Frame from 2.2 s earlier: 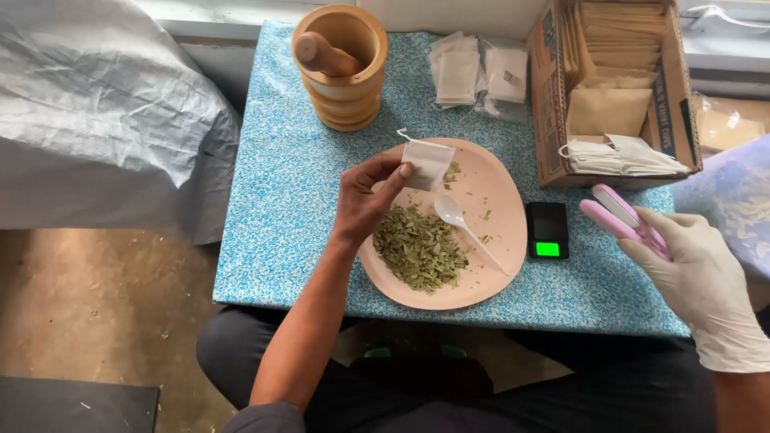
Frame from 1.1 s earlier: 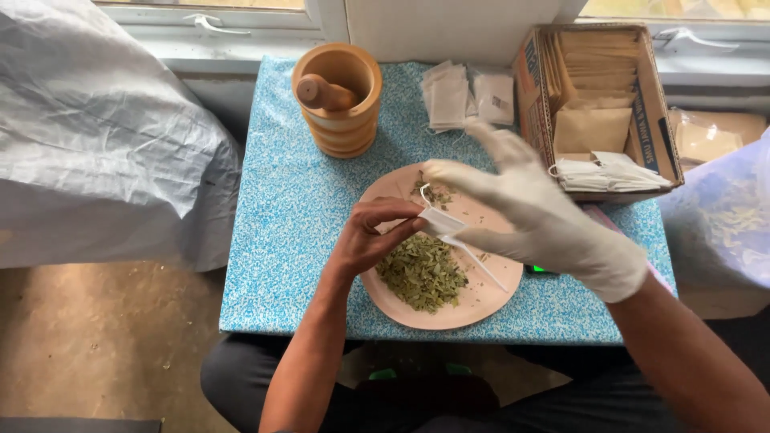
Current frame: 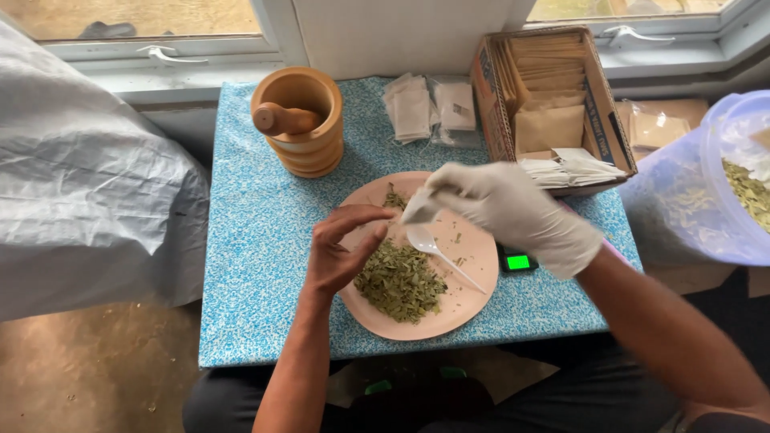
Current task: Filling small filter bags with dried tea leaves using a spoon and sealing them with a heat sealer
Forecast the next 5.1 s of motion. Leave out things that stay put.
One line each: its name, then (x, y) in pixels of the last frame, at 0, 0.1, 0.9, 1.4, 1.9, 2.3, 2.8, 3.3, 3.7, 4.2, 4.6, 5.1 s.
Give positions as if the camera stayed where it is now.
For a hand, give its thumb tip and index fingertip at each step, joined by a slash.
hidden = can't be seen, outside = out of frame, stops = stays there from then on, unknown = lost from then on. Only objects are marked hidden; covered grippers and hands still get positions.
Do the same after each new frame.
white filter bag: (420, 207) (458, 173) (578, 155) (578, 155) (569, 155) (568, 168) (570, 168) (583, 165) stops
left hand: (392, 224)/(396, 213) (376, 215)/(381, 206) (364, 210)/(369, 206) (364, 211)/(369, 207) (363, 210)/(367, 207) (360, 206)/(369, 204) (359, 206)/(370, 202) (360, 208)/(369, 205) (364, 212)/(367, 208) stops
right hand: (434, 203)/(418, 194) (487, 170)/(476, 161) (596, 139)/(589, 139) (585, 148)/(585, 149) (579, 161)/(572, 157) (554, 154)/(565, 162) (558, 147)/(573, 167) (557, 137)/(568, 155) (569, 128)/(553, 85) (537, 162)/(530, 60) (529, 127)/(530, 49) (545, 125)/(536, 47)

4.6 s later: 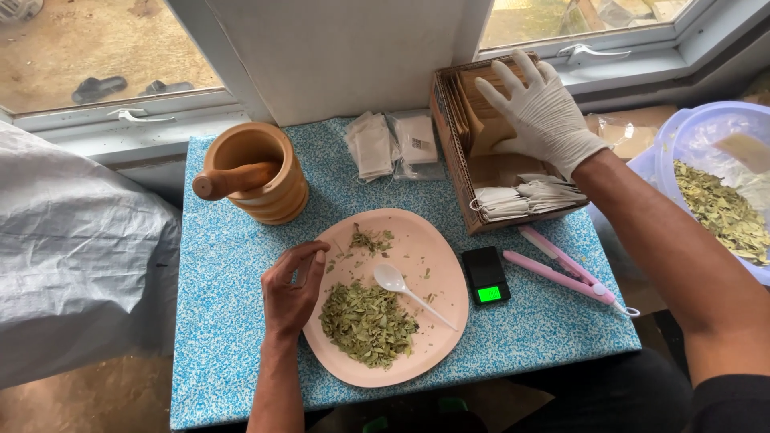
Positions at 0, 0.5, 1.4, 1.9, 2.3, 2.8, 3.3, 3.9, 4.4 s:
right hand: (490, 152)/(479, 79) (504, 149)/(483, 77) (508, 144)/(487, 77) (509, 151)/(487, 76) (514, 138)/(498, 62) (513, 140)/(492, 69) (512, 141)/(494, 64) (506, 134)/(491, 60) (508, 140)/(492, 66)

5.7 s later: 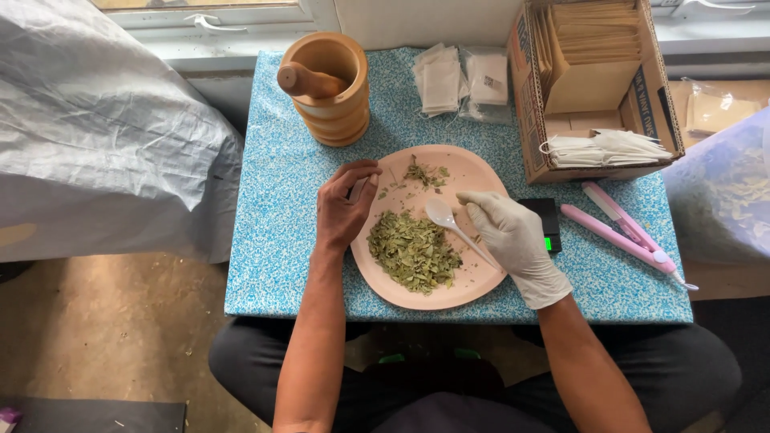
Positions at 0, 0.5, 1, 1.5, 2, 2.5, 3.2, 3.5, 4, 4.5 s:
pink heat sealer: (626, 235) (626, 235) (626, 235) (626, 235) (626, 235) (626, 235) (629, 230) (638, 234) (665, 240) (665, 240)
left hand: (374, 174)/(381, 170) (371, 174)/(378, 166) (357, 170)/(363, 156) (359, 176)/(367, 159) (351, 173)/(367, 160) (356, 175)/(372, 163) (364, 177)/(377, 167) stops
right hand: (469, 205)/(458, 194) (469, 204)/(457, 195) (468, 206)/(456, 194) (527, 195)/(514, 180) (475, 111)/(472, 103) (515, 158)/(518, 115) (604, 240)/(648, 197) (610, 245)/(648, 217) (557, 241)/(571, 201) (526, 257)/(526, 207)

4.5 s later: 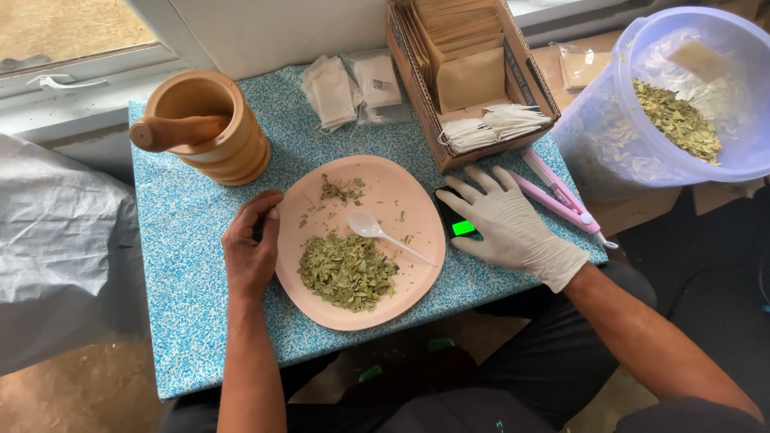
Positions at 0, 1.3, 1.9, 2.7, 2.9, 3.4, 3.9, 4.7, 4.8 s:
white filter bag: (333, 96) (333, 96) (334, 98) (326, 109) (327, 190) (328, 227) (321, 225) (319, 248) (312, 247)
left hand: (273, 210)/(281, 196) (266, 208)/(272, 194) (265, 206)/(275, 193) (266, 209)/(268, 193) (300, 225)/(278, 183) (329, 241)/(315, 218) (318, 235)/(312, 229) (332, 264)/(325, 214) (327, 258)/(318, 220)
right hand: (453, 243)/(440, 195) (337, 111)/(332, 98) (353, 119)/(356, 113) (328, 106)/(329, 98) (313, 195)/(326, 188) (308, 233)/(330, 224) (355, 214)/(323, 200) (333, 246)/(334, 245) (327, 247)/(313, 233)

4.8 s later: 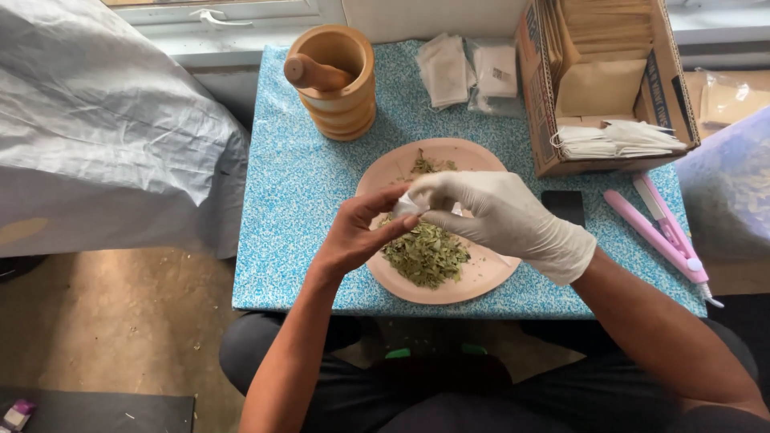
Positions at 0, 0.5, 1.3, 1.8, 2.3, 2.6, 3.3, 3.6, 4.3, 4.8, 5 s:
white filter bag: (407, 209) (372, 199) (384, 207) (383, 207) (385, 211) (395, 218) (407, 228) (407, 225) (412, 222) (405, 223) (404, 224)
white plastic spoon: (464, 221) (463, 221) (512, 240) (488, 273) (476, 247) (490, 233) (460, 205) (448, 208) (440, 211) (445, 203) (447, 199)
left hand: (417, 224)/(417, 186) (384, 213)/(378, 175) (394, 219)/(395, 185) (395, 219)/(396, 186) (399, 221)/(396, 188) (407, 231)/(408, 196) (421, 241)/(422, 200) (421, 239)/(418, 193) stops
right hand: (423, 212)/(415, 195) (467, 241)/(477, 219) (561, 227)/(543, 232) (533, 275)/(517, 273) (499, 236)/(495, 241) (518, 229)/(503, 222) (495, 201)/(475, 193) (484, 193)/(464, 194) (500, 201)/(485, 215) (521, 190)/(493, 203) (529, 179)/(494, 193)

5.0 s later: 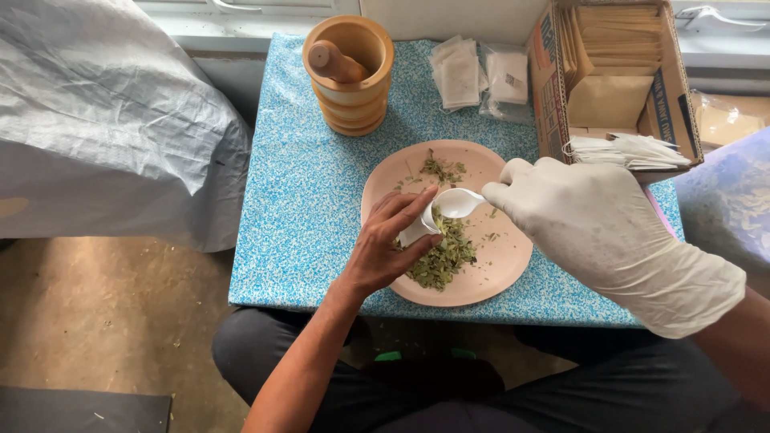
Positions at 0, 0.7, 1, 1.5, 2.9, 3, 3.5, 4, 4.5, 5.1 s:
white filter bag: (419, 224) (417, 218) (419, 223) (403, 209) (393, 202) (394, 204) (393, 211) (396, 210) (399, 212) (417, 225)
white plastic spoon: (468, 200) (473, 240) (470, 223) (497, 186) (457, 212) (459, 209) (488, 200) (514, 246) (479, 235) (497, 215)
left hand: (439, 238)/(433, 188) (437, 236)/(430, 183) (439, 239)/(436, 186) (419, 224)/(413, 172) (413, 219)/(404, 165) (414, 222)/(405, 168) (414, 223)/(412, 172) (416, 224)/(411, 173) (419, 226)/(415, 175) (433, 240)/(435, 190)
right hand: (551, 184)/(516, 197) (520, 235)/(499, 226) (519, 222)/(494, 211) (520, 187)/(515, 172) (480, 197)/(473, 201) (484, 193)/(476, 197) (517, 190)/(501, 187) (548, 242)/(532, 233) (511, 229)/(497, 227) (535, 209)/(518, 203)

